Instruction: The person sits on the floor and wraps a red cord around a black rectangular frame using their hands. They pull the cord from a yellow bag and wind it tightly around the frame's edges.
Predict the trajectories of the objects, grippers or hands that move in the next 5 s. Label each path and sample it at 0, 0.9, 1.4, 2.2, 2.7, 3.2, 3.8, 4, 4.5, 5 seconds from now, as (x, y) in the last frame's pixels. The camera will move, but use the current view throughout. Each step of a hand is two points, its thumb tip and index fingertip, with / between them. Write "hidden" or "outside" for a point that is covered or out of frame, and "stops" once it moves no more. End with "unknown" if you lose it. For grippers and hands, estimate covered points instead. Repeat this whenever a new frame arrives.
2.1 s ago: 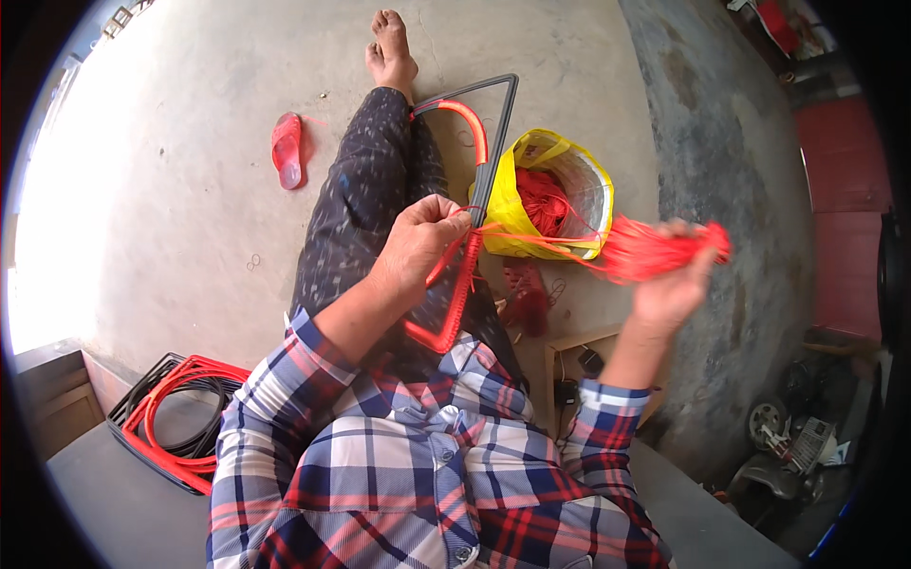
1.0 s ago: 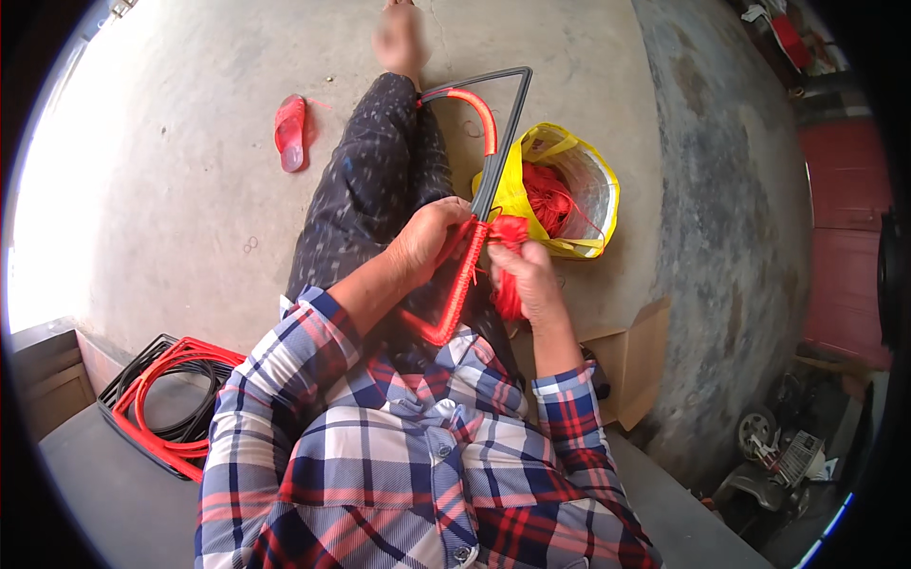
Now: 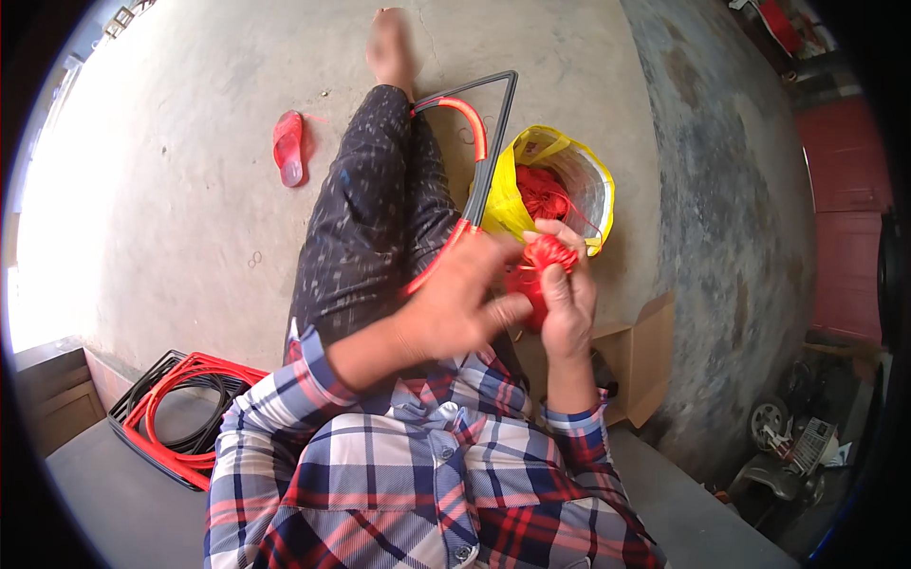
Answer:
bundle of red cord: (541, 276) (279, 163) (136, 166) (491, 272) (697, 271) (521, 253) (582, 297) (627, 346) (463, 277) hidden
left hand: (513, 293)/(514, 252) (246, 113)/(297, 96) (107, 137)/(153, 82) (445, 279)/(447, 258) (468, 233)/(475, 228) (467, 229)/(472, 233) (466, 236)/(464, 207) (486, 221)/(479, 214) (445, 262)/(437, 262) (485, 244)/(492, 236)
right hand: (568, 262)/(541, 229) (496, 272)/(459, 240) (474, 281)/(435, 257) (485, 278)/(485, 259) (730, 290)/(722, 267) (514, 242)/(515, 237) (602, 318)/(590, 283) (630, 362)/(618, 341) (453, 286)/(454, 266) (462, 260)/(475, 224)

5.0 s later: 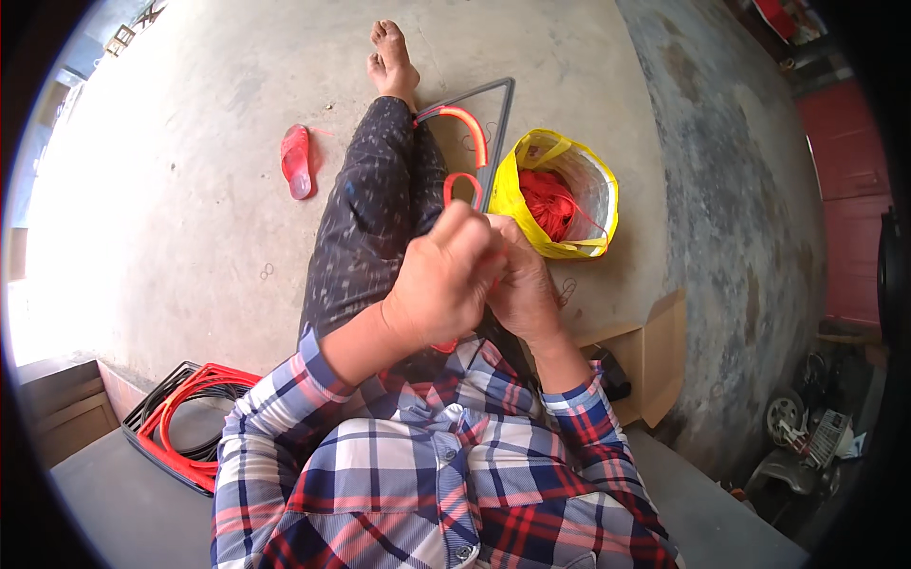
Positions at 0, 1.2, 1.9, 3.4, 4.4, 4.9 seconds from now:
black rectangular frame with red-wrapped ring: (478, 220) (476, 227) (502, 238) (456, 276) (464, 282) (461, 275)
bundle of red cord: hidden (541, 301) (557, 300) (487, 307) (636, 311) (594, 276)
left hand: (483, 248)/(489, 240) (469, 233)/(466, 237) (494, 283)/(495, 266) (439, 287)/(438, 306) (455, 278)/(453, 297) (429, 255)/(429, 272)
right hand: (464, 265)/(473, 229) (534, 277)/(540, 283) (562, 271)/(549, 260) (460, 286)/(457, 297) (670, 278)/(652, 277) (607, 260)/(613, 249)

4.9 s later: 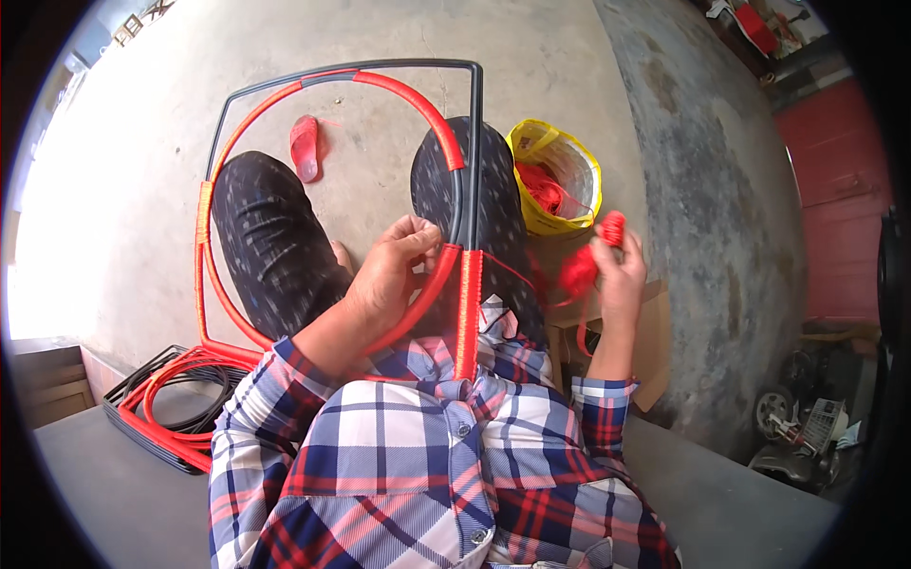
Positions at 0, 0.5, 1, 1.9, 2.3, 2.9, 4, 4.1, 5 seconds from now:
bundle of red cord: (592, 256) (456, 222) (436, 249) (578, 213) (608, 246) (526, 270) (493, 322) (490, 309) (517, 315)
left hand: (433, 224)/(433, 242) (414, 230)/(445, 223) (429, 302)/(453, 252) (393, 278)/(413, 246) (421, 275)/(439, 240) (450, 256)/(458, 269) (431, 284)/(434, 251) (422, 298)/(431, 253) (426, 271)/(431, 255)
right hand: (605, 240)/(610, 230) (503, 241)/(497, 236) (460, 313)/(440, 278) (631, 221)/(618, 202) (665, 223)/(651, 218) (518, 245)/(524, 228) (506, 330)/(484, 291) (480, 322)/(464, 275) (461, 289)/(451, 267)

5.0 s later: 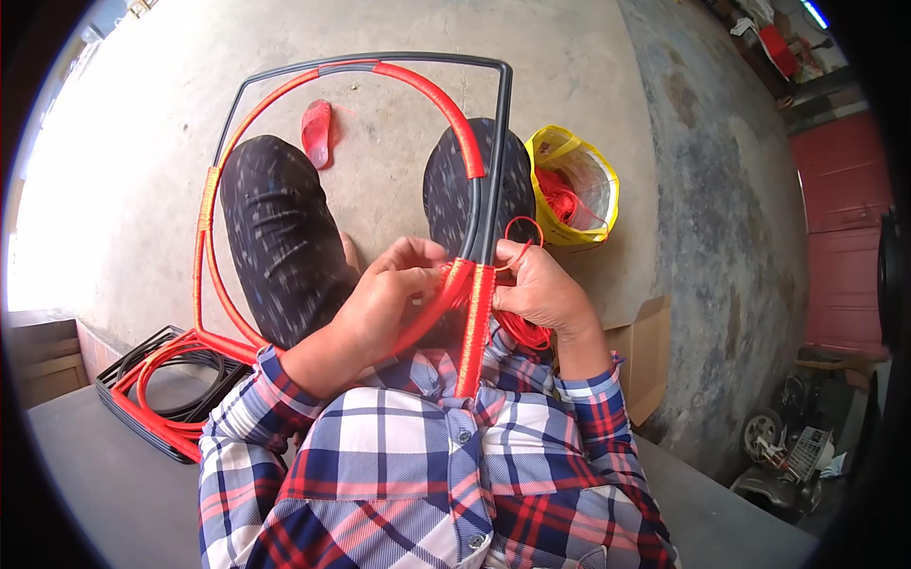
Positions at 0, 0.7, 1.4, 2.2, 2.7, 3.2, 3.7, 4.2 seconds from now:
bundle of red cord: (524, 324) (533, 339) (428, 289) (535, 345) (739, 286) (536, 273) (621, 269) (584, 265)
left hand: (436, 274)/(442, 257) (447, 351)/(471, 309) (422, 292)/(420, 280) (432, 292)/(436, 259) (433, 281)/(439, 243) (459, 279)/(470, 265) (464, 265)/(467, 277) (458, 236)/(469, 255)
right hand: (470, 294)/(461, 271) (499, 323)/(470, 301) (460, 299)/(460, 256) (539, 378)/(538, 349) (771, 278)/(761, 278) (512, 273)/(509, 266) (604, 253)/(606, 260) (576, 254)/(587, 243)

